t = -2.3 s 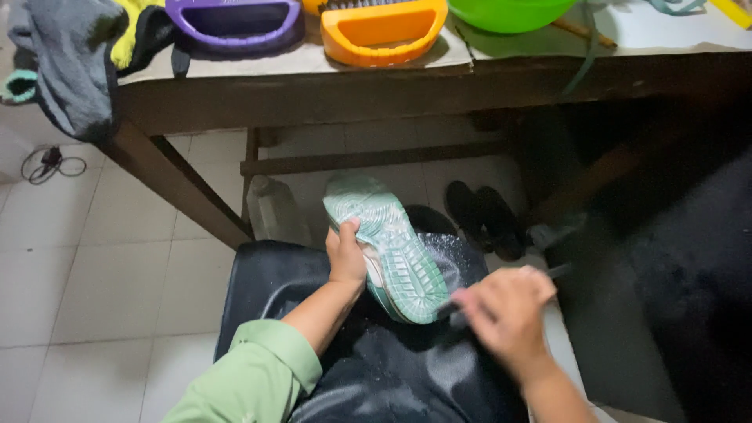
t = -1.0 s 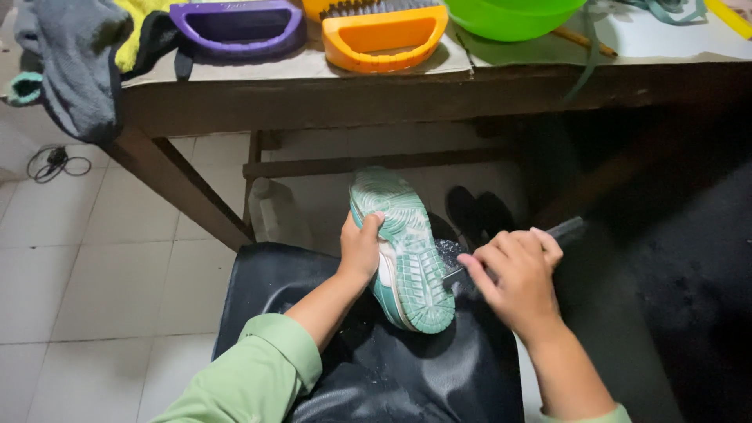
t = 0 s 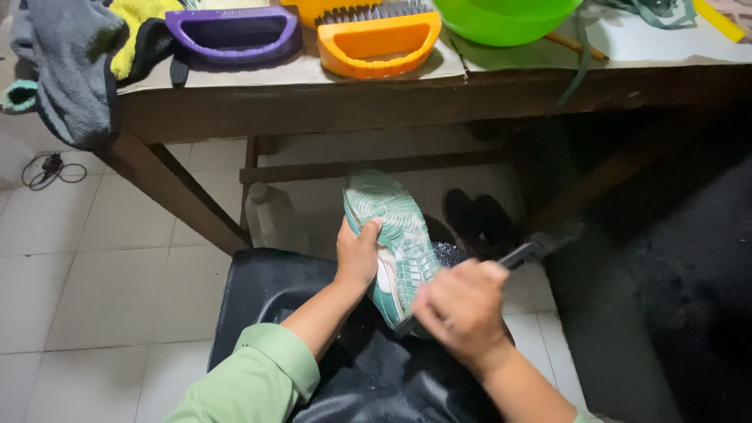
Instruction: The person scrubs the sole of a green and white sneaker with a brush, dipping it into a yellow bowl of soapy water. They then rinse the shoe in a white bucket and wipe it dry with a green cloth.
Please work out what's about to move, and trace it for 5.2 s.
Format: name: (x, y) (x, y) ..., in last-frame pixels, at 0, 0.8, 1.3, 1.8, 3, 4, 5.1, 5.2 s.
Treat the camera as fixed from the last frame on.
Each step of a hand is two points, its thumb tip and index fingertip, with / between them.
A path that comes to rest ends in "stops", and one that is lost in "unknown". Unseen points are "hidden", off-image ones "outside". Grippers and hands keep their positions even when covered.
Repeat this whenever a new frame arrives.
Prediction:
green and white sneaker: (394, 249) (395, 256) (391, 255) (395, 257) (394, 261) stops
black long-handled brush: (482, 282) (501, 275) (487, 279) (492, 273) (523, 253) (506, 258) (496, 253) (522, 240)
left hand: (379, 223)/(373, 214) (374, 227)/(367, 213) (381, 230)/(369, 215) (379, 231)/(365, 213) (374, 237)/(354, 210) (382, 242)/(358, 211) (391, 246)/(366, 212) (389, 246)/(365, 213)
right hand: (440, 267)/(454, 298) (462, 269)/(468, 296) (448, 273)/(456, 302) (457, 263)/(464, 291) (467, 254)/(475, 281) (466, 252)/(473, 275) (451, 247)/(458, 272) (469, 237)/(473, 263)

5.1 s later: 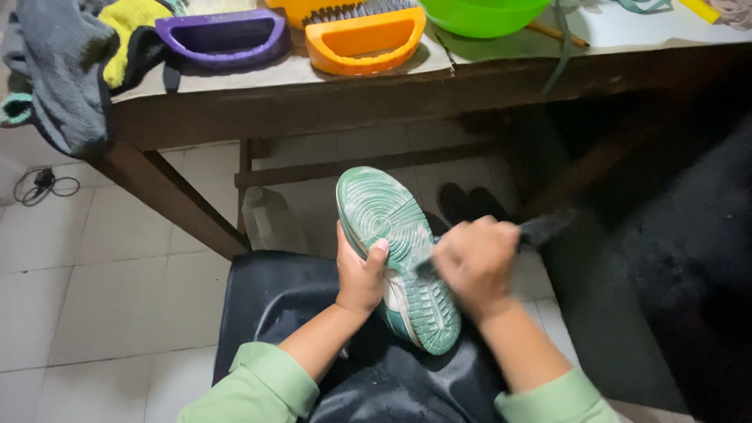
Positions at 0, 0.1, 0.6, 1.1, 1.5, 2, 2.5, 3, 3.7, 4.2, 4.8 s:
green and white sneaker: (397, 258) (396, 260) (392, 261) (384, 262) (376, 276) (350, 204) (330, 205) (346, 258) (382, 249) (391, 224) (394, 228)
black long-handled brush: (491, 243) (516, 229) (468, 237) (470, 229) (428, 219) (422, 43) outside outside hidden hidden hidden
white plastic bottle: hidden hidden hidden hidden hidden hidden hidden hidden (486, 255) (486, 255) (447, 293)
left hand: (388, 241)/(362, 210) (386, 241)/(361, 210) (377, 243)/(353, 210) (368, 234)/(355, 208) (347, 218)/(364, 218) (317, 170)/(355, 173) (299, 158)/(343, 168) (347, 193)/(365, 216) (351, 219)/(351, 230) (376, 215)/(380, 214) (380, 213)/(384, 216)
right hand: (447, 239)/(454, 262) (463, 228)/(469, 254) (437, 225)/(448, 247) (435, 214)/(446, 239) (376, 215)/(411, 223) (362, 47)/(321, 40) outside (375, 325)/(290, 269) (399, 285)/(411, 217) (413, 264)/(431, 217) (444, 306)/(453, 286)

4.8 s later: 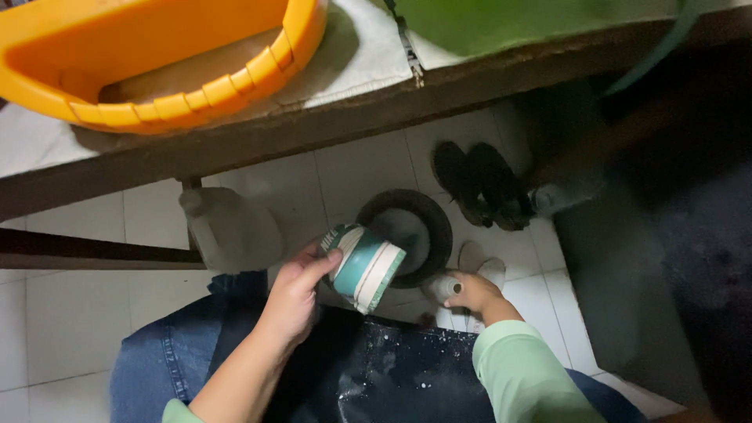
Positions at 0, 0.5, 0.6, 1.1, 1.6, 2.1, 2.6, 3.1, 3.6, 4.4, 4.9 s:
green and white sneaker: (364, 266) (374, 246) (383, 242) (395, 237) (402, 234) (403, 233) (384, 219) (388, 221) (394, 225) (406, 251) (416, 254)
white plastic bottle: (444, 288) (472, 283) (470, 276) (548, 272) (562, 265) (570, 266) (559, 262) (546, 259) (518, 281) (447, 288) (443, 307)
left hand: (342, 250)/(351, 245) (350, 218)/(355, 216) (355, 210)/(363, 209) (379, 204)/(387, 208) (384, 201)/(391, 204) (390, 200)/(397, 203) (358, 176)/(365, 180) (363, 176)/(373, 180) (381, 184)/(390, 190) (420, 255)/(418, 241) (411, 254)/(417, 250)
right hand: (442, 304)/(452, 275) (471, 259)/(488, 241) (472, 245)/(489, 230) (432, 266)/(433, 233) (445, 257)/(453, 243) (444, 263)/(457, 233) (441, 262)/(455, 230) (430, 259)/(447, 231) (428, 268)/(445, 250) (454, 273)/(456, 262) (487, 244)/(484, 236)

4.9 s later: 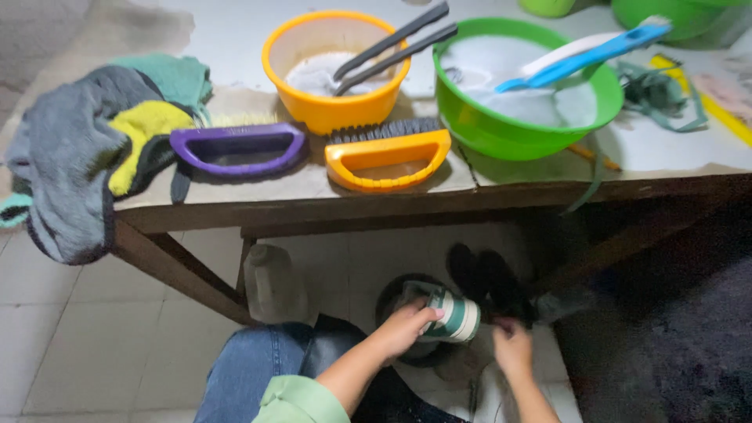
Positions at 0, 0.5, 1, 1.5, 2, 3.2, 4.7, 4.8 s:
green and white sneaker: (442, 314) (361, 324) (292, 285) (307, 289) (402, 329) (396, 357) (397, 393) (394, 403)
green cloth: (170, 80) (170, 80) (177, 66) outside (431, 339) (521, 311) (464, 380) (469, 362)
left hand: (439, 311)/(441, 313) (340, 297)/(357, 276) (257, 296)/(272, 272) (271, 296)/(281, 277) (378, 310)/(400, 311) (315, 352)/(356, 346) (349, 385)/(378, 376) (357, 393)/(388, 381)
right hand: (495, 332)/(492, 324) (291, 246)/(282, 242) (190, 54)/(199, 41) outside (443, 383)/(444, 322) (548, 320)/(510, 294) (461, 417)/(453, 383) (451, 406)/(446, 371)

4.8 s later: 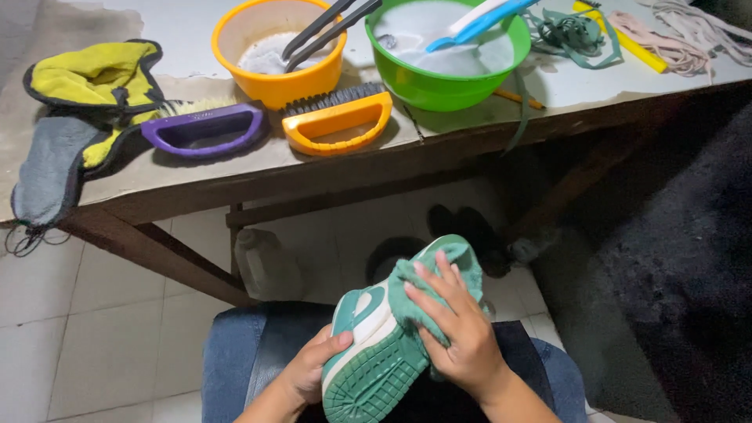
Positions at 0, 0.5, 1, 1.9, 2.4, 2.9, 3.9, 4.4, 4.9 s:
green and white sneaker: (382, 338) (396, 323) (393, 350) (381, 325) (405, 312) (394, 318) (367, 316) (374, 315) (384, 333)
green cloth: (435, 288) (551, 296) (475, 286) (437, 316) (424, 340) (472, 355) (423, 355) (443, 312) (419, 332)
left hand: (348, 334)/(375, 323) (310, 341)/(352, 308) (346, 352)/(380, 335) (341, 322)/(367, 322) (352, 322)/(388, 321) (342, 325)/(371, 333) (349, 326)/(357, 312) (362, 333)/(369, 324) (347, 344)/(373, 331)
right hand: (425, 326)/(415, 297) (574, 300)/(567, 276) (450, 342)/(433, 301) (417, 309)/(414, 278) (406, 410)/(389, 367) (465, 362)/(465, 336) (432, 376)/(419, 378) (483, 320)/(461, 301) (417, 375)/(401, 349)

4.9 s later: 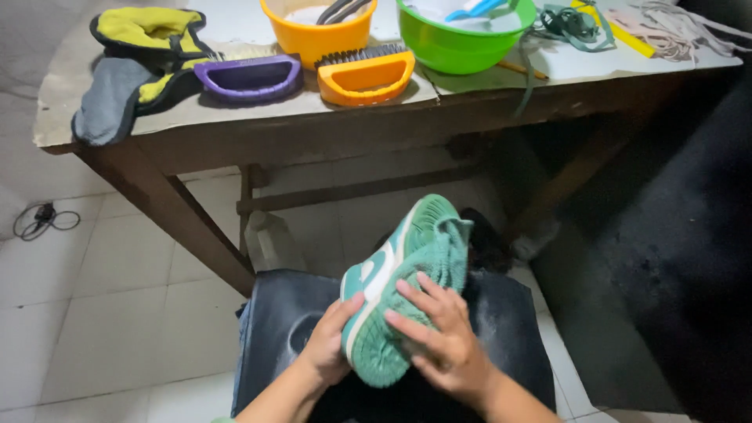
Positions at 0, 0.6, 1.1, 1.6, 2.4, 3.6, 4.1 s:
green and white sneaker: (394, 288) (350, 274) hidden hidden (360, 240) (379, 236) (374, 228)
black long-handled brush: (349, 11) (349, 11) (349, 11) (349, 11) outside outside outside
green cloth: (429, 282) (369, 294) (213, 249) (111, 41) (169, 60) stops
left hand: (359, 294)/(383, 288) (313, 287)/(341, 284) unknown
right hand: (426, 320)/(413, 290) (370, 326)/(342, 310) (182, 229)/(159, 223) (76, 12)/outside (371, 4)/(354, 17) (373, 5)/(341, 17) (370, 6)/(347, 10)

